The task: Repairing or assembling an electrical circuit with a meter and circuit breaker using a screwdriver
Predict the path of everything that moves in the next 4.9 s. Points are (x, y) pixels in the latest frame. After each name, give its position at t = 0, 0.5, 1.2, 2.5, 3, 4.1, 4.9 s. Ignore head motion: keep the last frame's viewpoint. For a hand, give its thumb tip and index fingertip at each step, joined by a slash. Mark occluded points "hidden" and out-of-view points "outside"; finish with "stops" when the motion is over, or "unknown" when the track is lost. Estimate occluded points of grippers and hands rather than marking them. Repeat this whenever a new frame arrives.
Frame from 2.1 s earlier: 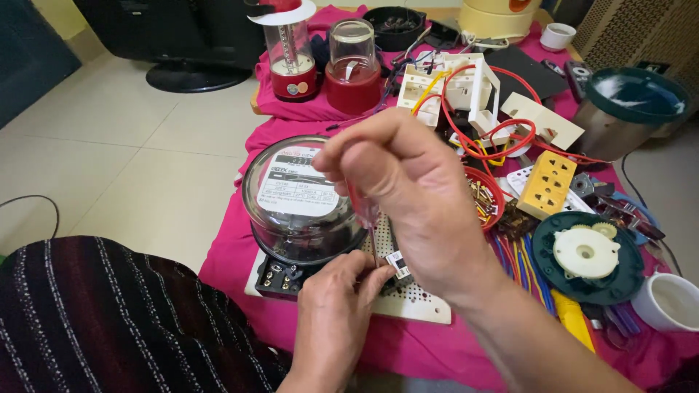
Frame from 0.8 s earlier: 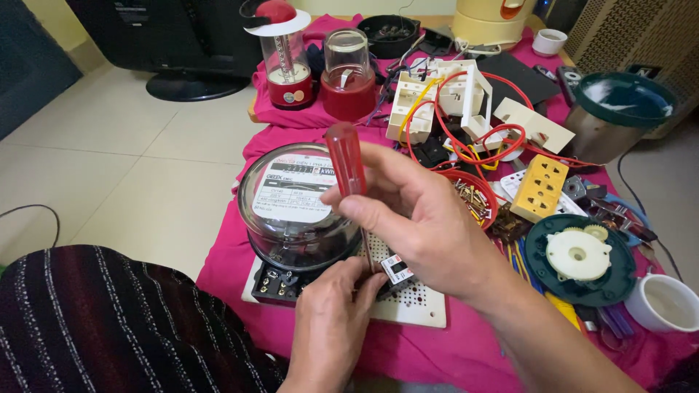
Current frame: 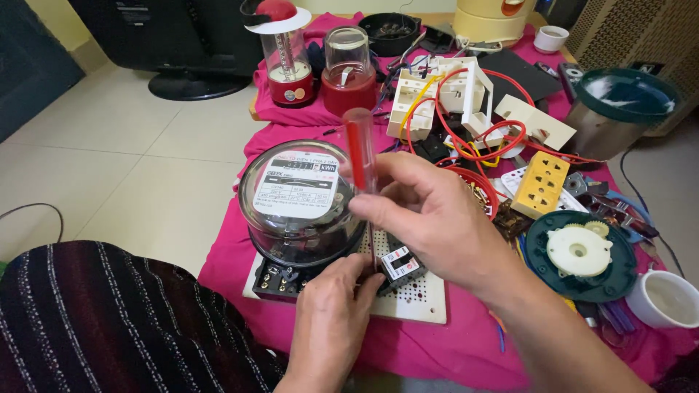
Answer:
red-handled screwdriver: (365, 186) (379, 189) (453, 118) (439, 228) (444, 227) (450, 225) (453, 223)
black circuit breaker with white label: (399, 265) (398, 266) (399, 268) (401, 269) (392, 272) (402, 282) (403, 278)
left hand: (375, 286)/(375, 267) (375, 287)/(375, 268) (371, 283)/(370, 270) (391, 304)/(374, 268) (405, 305)/(369, 295) (399, 305)/(406, 265) (401, 300)/(411, 262)
right hand: (362, 210)/(360, 192) (367, 221)/(345, 182) (429, 158)/(428, 86) (456, 242)/(445, 212) (455, 240)/(444, 213) (451, 235)/(443, 210) (454, 234)/(444, 210)

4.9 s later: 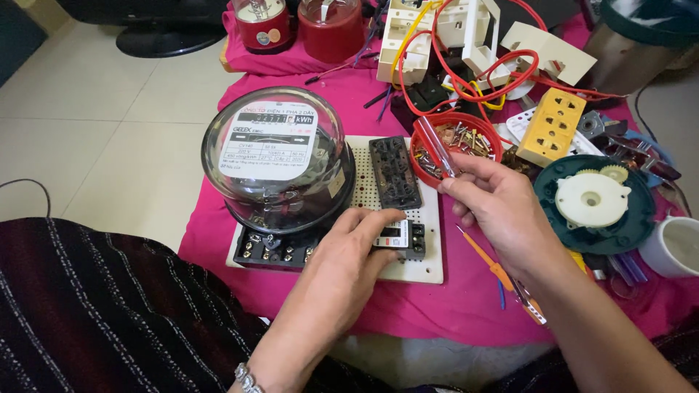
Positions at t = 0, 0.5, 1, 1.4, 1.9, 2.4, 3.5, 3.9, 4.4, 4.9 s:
red-handled screwdriver: (450, 175) (450, 176) (449, 177) (453, 169) (542, 98) (498, 111) (473, 131) (483, 133) (468, 134) (470, 137)
right hand: (450, 186)/(440, 161) (451, 187)/(440, 161) (450, 191)/(443, 164) (444, 185)/(437, 165) (555, 61)/(507, 81) (486, 105)/(460, 107) (435, 146)/(440, 135) (465, 164)/(464, 132) (469, 151)/(444, 132) (464, 153)/(426, 118)

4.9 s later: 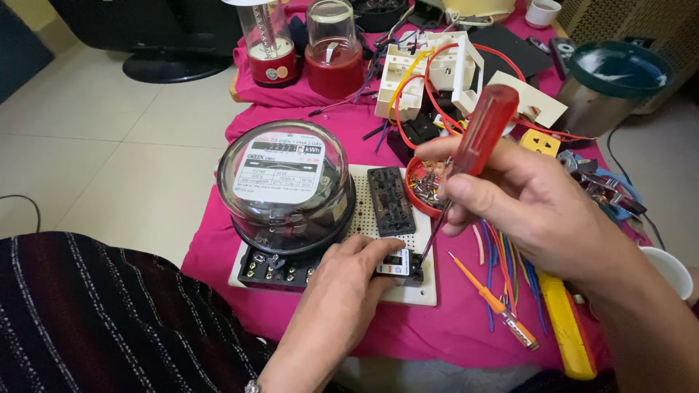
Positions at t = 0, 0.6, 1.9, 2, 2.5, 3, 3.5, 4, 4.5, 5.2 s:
red-handled screwdriver: (462, 175) (444, 177) (442, 176) (440, 168) (437, 175) (441, 188) (444, 184) (452, 179) (431, 181) (421, 191)
black circuit breaker with white label: (394, 264) (401, 269) (407, 276) (409, 276) hidden hidden hidden hidden hidden (402, 267)
left hand: (384, 287)/(400, 248) (429, 292)/(425, 257) (420, 266)/(420, 263) (422, 265)/(422, 261) (419, 266)/(419, 265) (422, 268)/(424, 261) (421, 267)/(422, 262) (421, 267)/(421, 262) (420, 268)/(424, 264) (413, 292)/(419, 235)
right hand: (457, 188)/(424, 156) (427, 196)/(418, 178) (414, 106)/(369, 116) (403, 95)/(378, 127) (405, 113)/(356, 144) (413, 152)/(344, 110) (394, 124)/(380, 166) (415, 81)/(375, 125) (389, 128)/(354, 176) (364, 174)/(323, 141)

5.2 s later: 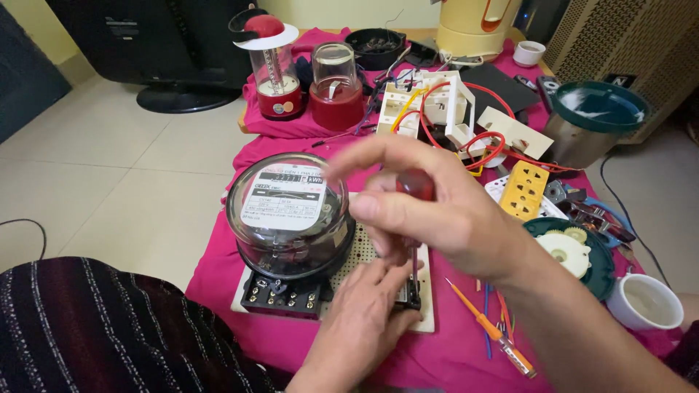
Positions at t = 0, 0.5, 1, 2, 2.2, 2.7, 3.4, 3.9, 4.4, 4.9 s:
red-handled screwdriver: (415, 224) (467, 207) (441, 201) (477, 154) (434, 244) (425, 252) (410, 263) (411, 275) stops
left hand: (413, 320)/(417, 262) (414, 319)/(417, 277) (413, 319)/(414, 280) (408, 321)/(400, 284) (407, 321)/(397, 281) (407, 321)/(396, 280) (415, 298)/(404, 266) (417, 291)/(407, 271) (414, 290)/(405, 271) (412, 288)/(406, 273)
right hand: (363, 209)/(327, 179) (446, 131)/(441, 102) (414, 130)/(379, 148) (449, 166)/(448, 204) (438, 254)/(444, 265) (439, 265)/(431, 268) (426, 278)/(417, 271) (467, 226)/(465, 228) (456, 230)/(456, 226) (456, 219)/(447, 217)

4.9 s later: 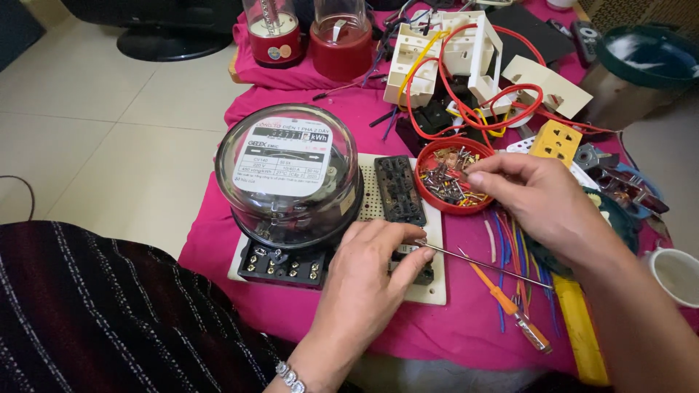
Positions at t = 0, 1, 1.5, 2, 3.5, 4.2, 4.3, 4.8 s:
red-handled screwdriver: (426, 243) (411, 244) (411, 244) (411, 244) (416, 249) (430, 221) (443, 189) (458, 135)
small metal screw: (465, 175) (405, 220) (397, 229) hidden (357, 265) (364, 261) (365, 260) (370, 257)
left hand: (427, 256)/(420, 239) (400, 232)/(398, 220) (398, 244)/(392, 233) (345, 280)/(356, 280) (351, 279)/(362, 262) (362, 274)/(364, 271) (367, 274)/(369, 268) (355, 270)/(353, 247)
right hand: (477, 182)/(465, 180) (426, 222)/(411, 220) (413, 230)/(402, 227) (386, 248)/(381, 238) (440, 255)/(434, 244) (448, 233)/(439, 241) (460, 206)/(443, 211) (439, 160)/(424, 152)

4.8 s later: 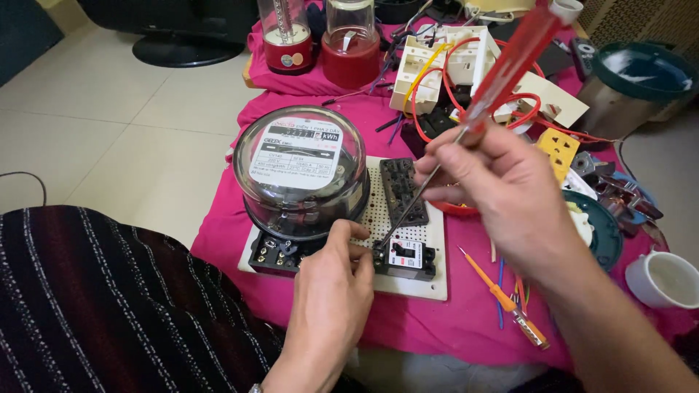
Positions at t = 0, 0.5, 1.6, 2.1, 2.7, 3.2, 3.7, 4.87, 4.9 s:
red-handled screwdriver: (467, 129) (431, 152) (432, 156) (434, 158) (434, 158) (436, 154) (439, 152) (434, 162) (434, 163)
left hand: (364, 261)/(362, 239) (365, 261)/(364, 244) (378, 289)/(376, 233) (373, 278)/(371, 240) (373, 272)/(370, 225) (382, 272)/(379, 224) (387, 291)/(363, 231) (381, 287)/(375, 247) (381, 289)/(374, 249)
right hand: (448, 154)/(434, 147) (416, 177)/(400, 171) (416, 188)/(406, 178) (420, 191)/(411, 181) (421, 189)/(415, 181) (421, 187)/(412, 177) (422, 185)/(413, 178) (420, 198)/(410, 188) (421, 200)/(409, 189)

